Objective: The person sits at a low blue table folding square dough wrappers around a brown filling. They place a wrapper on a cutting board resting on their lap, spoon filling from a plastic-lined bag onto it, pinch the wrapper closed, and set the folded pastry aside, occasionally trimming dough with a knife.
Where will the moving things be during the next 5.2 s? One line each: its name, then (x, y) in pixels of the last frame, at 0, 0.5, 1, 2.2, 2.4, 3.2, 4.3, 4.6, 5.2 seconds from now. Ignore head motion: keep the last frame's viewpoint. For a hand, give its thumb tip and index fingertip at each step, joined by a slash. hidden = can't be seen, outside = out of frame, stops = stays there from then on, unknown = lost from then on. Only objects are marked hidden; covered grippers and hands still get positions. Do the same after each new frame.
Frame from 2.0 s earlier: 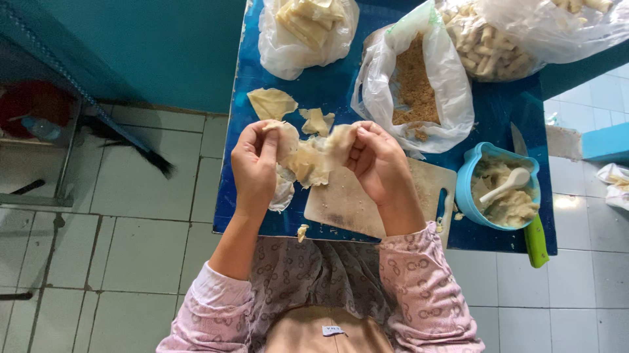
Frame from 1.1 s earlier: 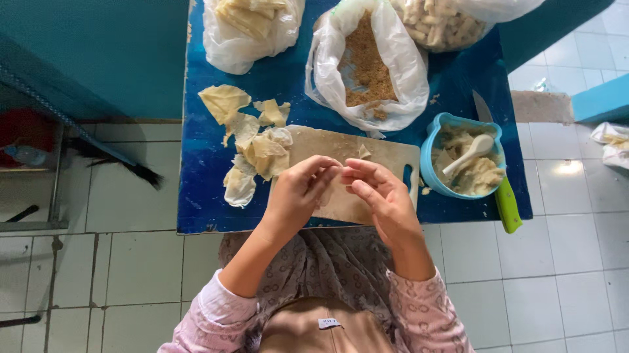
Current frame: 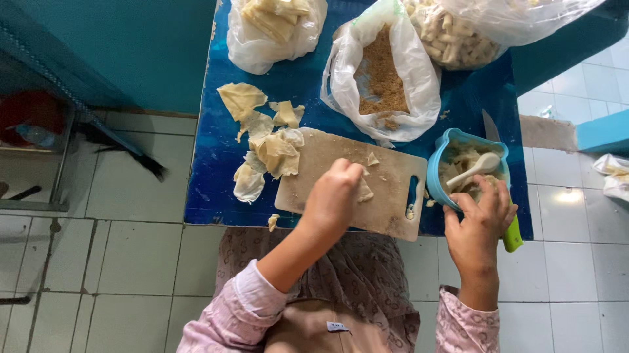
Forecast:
thin dough wrapper: (364, 189) (348, 188) (345, 187) (345, 187) (350, 188) (351, 188) (349, 188) (352, 192) (348, 195)
white plastic spoon: (476, 169) (476, 169) (476, 169) (476, 169) (476, 169) (476, 169) (477, 167) (510, 143) (377, 111)
left hand: (355, 183)/(359, 177) (302, 170)/(301, 153) (327, 208)/(333, 192) (347, 228)/(344, 196) (345, 208)/(343, 197) (346, 198)/(330, 185) (344, 197)/(324, 190) (347, 202)/(327, 193) (345, 205)/(326, 196)
right hand: (443, 209)/(450, 200) (388, 183)/(401, 168) (355, 200)/(367, 184) (374, 200)/(360, 167) (416, 196)/(412, 172) (398, 114)/(396, 105) (461, 187)/(453, 141) (509, 156)/(522, 122) (400, 107)/(417, 75)

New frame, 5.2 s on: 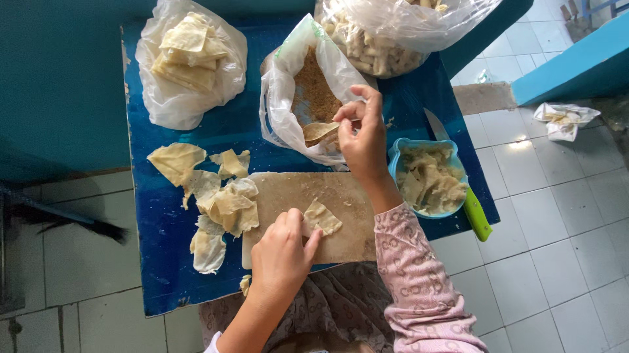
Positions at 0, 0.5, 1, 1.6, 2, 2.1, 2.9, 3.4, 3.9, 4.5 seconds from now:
white plastic spoon: (326, 130) (346, 166) (331, 219) (327, 232) (339, 215) (355, 186) (327, 119) stops
left hand: (319, 231)/(298, 228) (318, 229)/(298, 231) (319, 226)/(302, 227) (318, 225)/(315, 222) (319, 227)/(316, 227) (317, 227)/(314, 224) (315, 222)/(309, 224) (317, 224)/(315, 213) (312, 235)/(314, 223) (305, 228)/(308, 219)
right hand: (348, 120)/(355, 87) (379, 159)/(394, 131) (348, 234)/(344, 224) (327, 277)/(315, 276) (352, 251)/(349, 252) (367, 212)/(367, 212) (336, 219)/(346, 181) (325, 221)/(333, 183) (328, 223)/(337, 197) (323, 220)/(329, 187)

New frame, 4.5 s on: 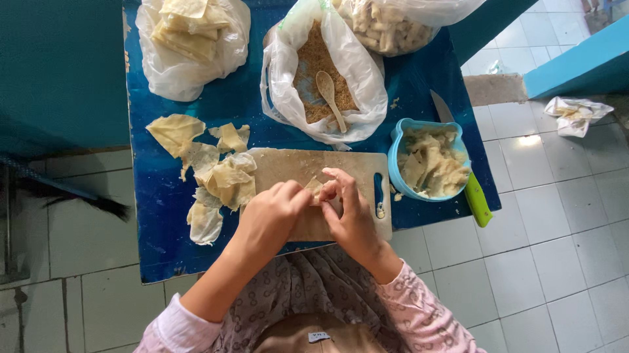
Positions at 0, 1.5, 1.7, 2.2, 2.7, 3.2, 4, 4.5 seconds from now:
thin dough wrapper: (314, 190) (314, 202) (312, 203) (313, 201) (308, 202) (315, 201) (300, 181) hidden
left hand: (303, 208)/(306, 200) (303, 220)/(302, 209) (304, 213)/(298, 212) (306, 219)/(310, 206) (300, 229)/(302, 202) (294, 221)/(298, 183) (174, 206)/(139, 179) (198, 204)/(179, 190)
right hand: (322, 201)/(330, 167) (320, 216)/(328, 174) (320, 215)/(324, 181) (322, 215)/(332, 175) (323, 218)/(320, 196) (326, 214)/(332, 178) (310, 183)/(304, 146) outside

